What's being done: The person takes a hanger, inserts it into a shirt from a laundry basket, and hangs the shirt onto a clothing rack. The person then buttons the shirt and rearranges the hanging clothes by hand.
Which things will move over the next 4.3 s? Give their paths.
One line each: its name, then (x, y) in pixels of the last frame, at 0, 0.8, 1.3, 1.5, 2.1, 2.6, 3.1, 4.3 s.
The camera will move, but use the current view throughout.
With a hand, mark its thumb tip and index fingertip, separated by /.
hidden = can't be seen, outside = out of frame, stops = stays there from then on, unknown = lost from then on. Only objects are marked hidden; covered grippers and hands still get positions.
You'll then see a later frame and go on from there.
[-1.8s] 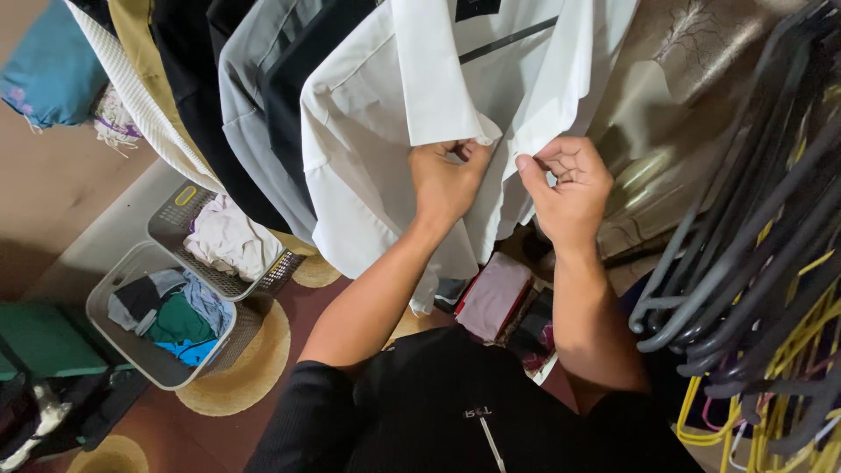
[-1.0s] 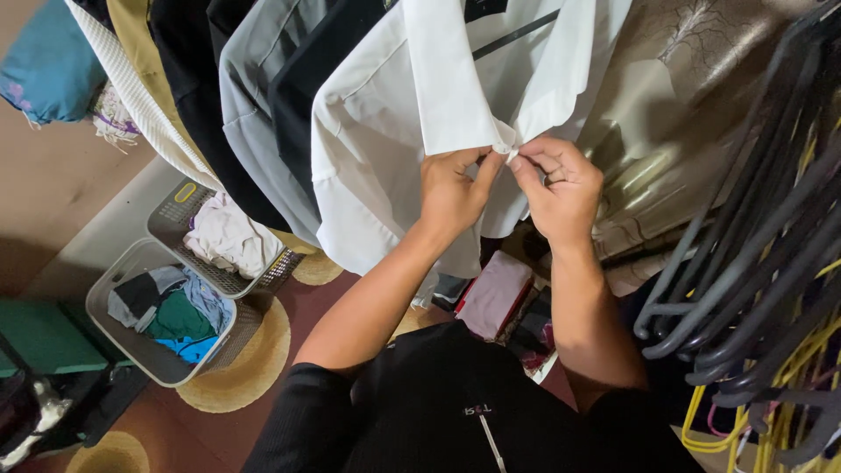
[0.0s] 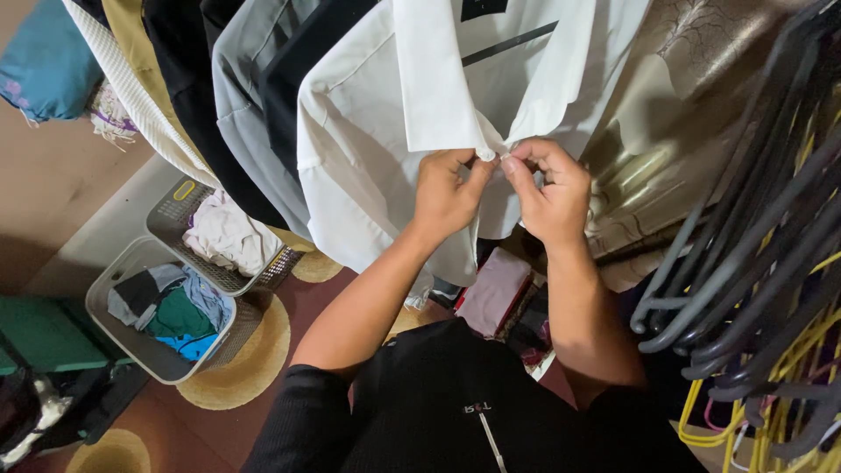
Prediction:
white collared shirt: (460, 129) (464, 126) (466, 118) (469, 115) (474, 121) (471, 122) (468, 123) (475, 124)
left hand: (492, 161)/(490, 163) (484, 156)/(477, 141) (510, 126)/(504, 111) (502, 116)/(497, 112) (496, 119)/(498, 119) (496, 115)/(500, 127) (499, 130)/(501, 124) (508, 123)/(512, 105)
right hand: (509, 161)/(514, 156) (551, 106)/(549, 111) (545, 115)/(538, 114) (532, 123)/(532, 117) (518, 128)/(523, 121) (513, 132)/(516, 116) (518, 122)/(513, 116) (533, 112)/(518, 106)

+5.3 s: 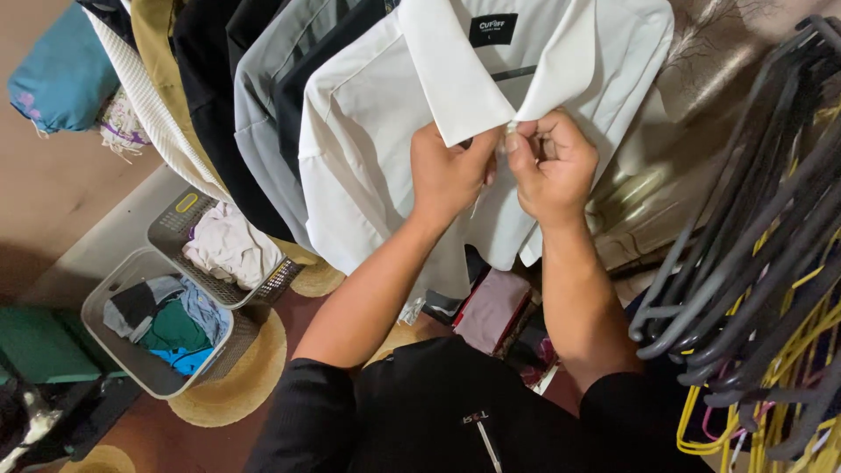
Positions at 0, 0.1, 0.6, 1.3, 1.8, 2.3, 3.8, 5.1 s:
white collared shirt: (476, 138) (476, 138) (476, 142) (462, 134) (459, 140) (462, 142) (456, 152) (455, 158)
left hand: (498, 123)/(499, 141) (495, 121)/(496, 143) (499, 136)/(499, 136) (490, 130)/(481, 119) (464, 175)/(455, 160) (491, 179)/(484, 161) (497, 183)/(501, 190) (494, 191)/(495, 192)
right hand: (514, 136)/(520, 134) (508, 136)/(518, 139) (521, 140)/(524, 139) (517, 140)/(520, 128) (475, 165)/(516, 140) (503, 160)/(512, 152) (510, 188)/(513, 180) (508, 197)/(509, 193)

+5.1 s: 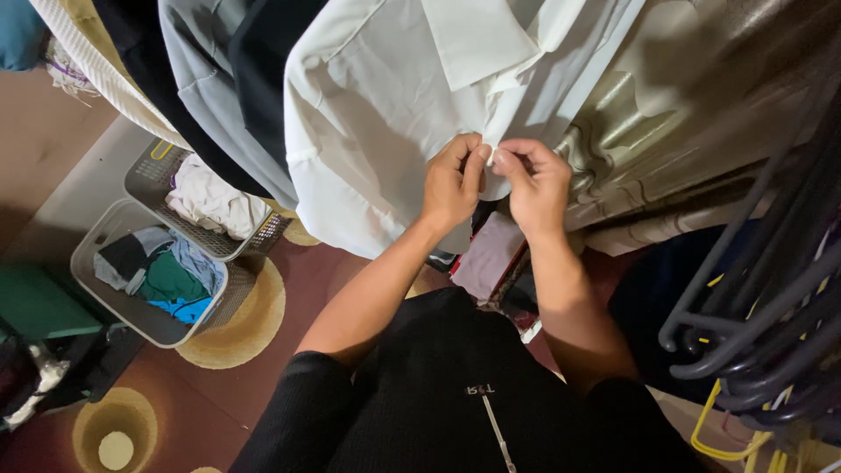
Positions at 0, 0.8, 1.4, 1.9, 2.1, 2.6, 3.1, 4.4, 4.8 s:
white collared shirt: (440, 108) (440, 112) (436, 113) (433, 112) (434, 113) (431, 113) (437, 113) (432, 121) (432, 127)
left hand: (485, 147)/(486, 148) (470, 147)/(469, 137) (475, 163)/(471, 157) (479, 168)/(471, 171) (482, 167)/(476, 168) (481, 168)/(480, 161) (486, 177)/(488, 162) (491, 182)/(486, 186) (471, 194)/(472, 180)
right hand: (501, 154)/(501, 148) (495, 153)/(503, 148) (497, 159)/(501, 152) (492, 169)/(496, 162) (490, 168)/(493, 163) (492, 173)/(491, 164) (496, 171)/(495, 169) (490, 194)/(501, 172) (495, 187)/(502, 179)

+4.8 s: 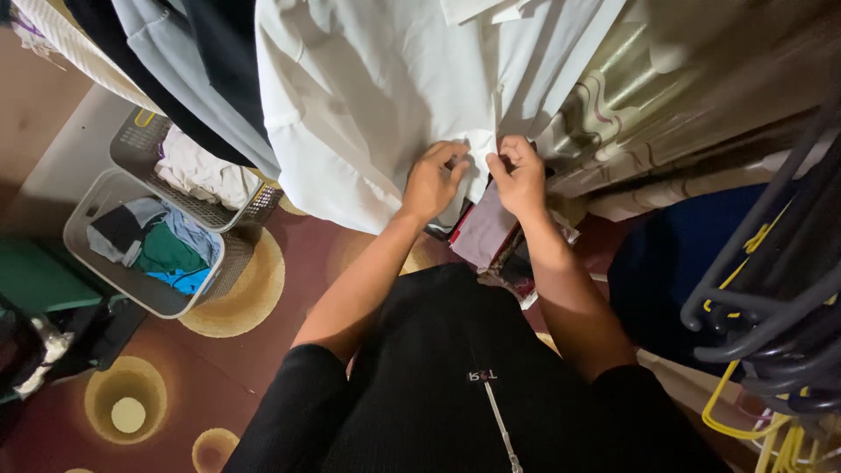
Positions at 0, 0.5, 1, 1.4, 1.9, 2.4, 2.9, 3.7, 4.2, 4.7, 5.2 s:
white collared shirt: (420, 92) (417, 98) (409, 102) (411, 106) (414, 107) (410, 109) (412, 107) (414, 109) (414, 114) (409, 114) (403, 115)
left hand: (464, 164)/(465, 148) (463, 158)/(460, 158) (471, 168)/(470, 168) (470, 169)/(469, 166) (478, 183)/(478, 167) (472, 171)/(474, 168) (477, 182)/(473, 179) (475, 173)/(476, 175) (466, 180)/(465, 166) (464, 186)/(462, 180) (464, 183)/(464, 180)
right hand: (490, 156)/(497, 147) (489, 166)/(492, 159) (483, 171)/(487, 164) (477, 180)/(479, 165) (487, 174)/(486, 170) (480, 179)/(483, 174) (488, 175)/(488, 176) (487, 177)/(485, 176) (484, 179)/(490, 174) (477, 187)/(482, 187) (475, 188)/(477, 185)

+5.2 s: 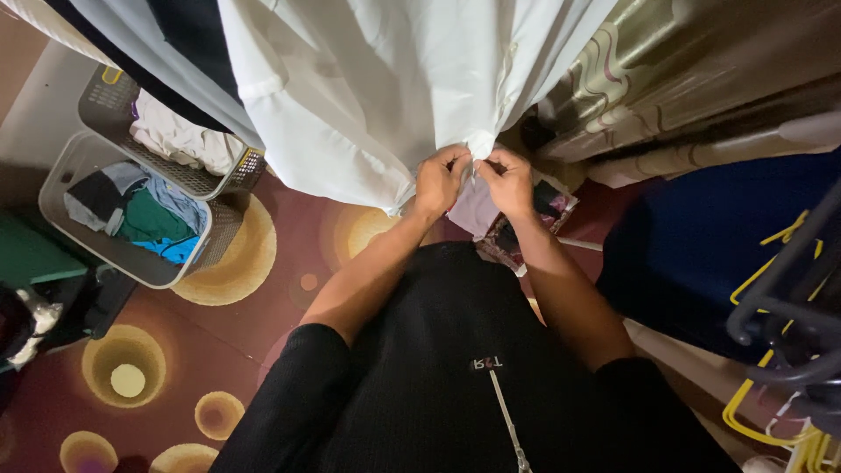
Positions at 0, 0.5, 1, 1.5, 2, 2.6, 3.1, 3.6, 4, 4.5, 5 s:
white collared shirt: (401, 81) (405, 86) (406, 86) (406, 87) (410, 88) (411, 87) (400, 91) (403, 96) (406, 89) (426, 84) (459, 119)
left hand: (466, 157)/(466, 153) (468, 161)/(466, 157) (478, 174)/(474, 157) (472, 169)/(474, 162) (470, 166)/(470, 156) (469, 164)/(470, 166) (465, 186)/(462, 175) (463, 185)/(465, 180) (458, 182)/(462, 180) (467, 199)/(467, 190) (470, 210)/(476, 207)
right hand: (477, 162)/(480, 159) (474, 171)/(472, 160) (482, 165)/(479, 166) (480, 165)/(477, 166) (480, 172)/(482, 165) (470, 188)/(482, 159) (480, 173)/(485, 163) (482, 185)/(484, 182) (490, 191)/(489, 188) (486, 203)/(486, 202) (496, 217)/(496, 215)

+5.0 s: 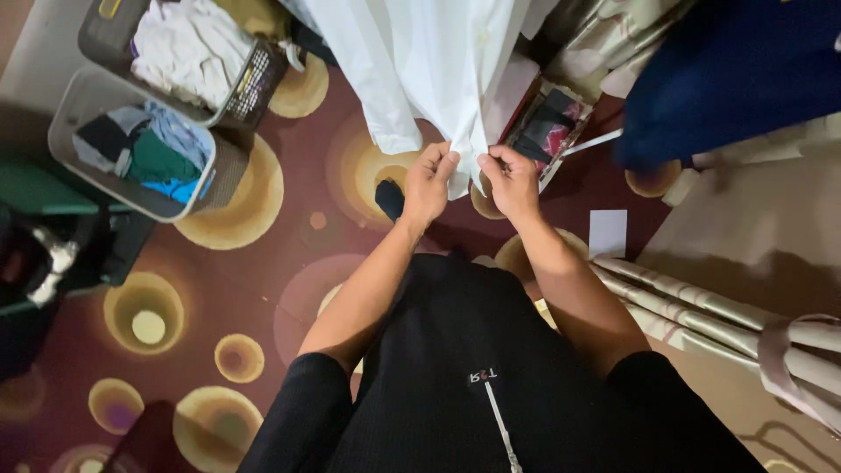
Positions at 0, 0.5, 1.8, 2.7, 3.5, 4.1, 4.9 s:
white collared shirt: (434, 59) (444, 72) (455, 78) (465, 73) (465, 70) (447, 48) outside
left hand: (454, 153)/(460, 150) (459, 157)/(464, 154) (474, 163)/(476, 159) (492, 175)/(480, 161) (481, 166)/(482, 158) (470, 166)/(446, 139) outside
right hand: (481, 158)/(481, 157) (483, 162)/(487, 159) (493, 168)/(484, 160) (496, 166)/(494, 166) (493, 168)/(492, 169) (530, 134)/(547, 118) outside

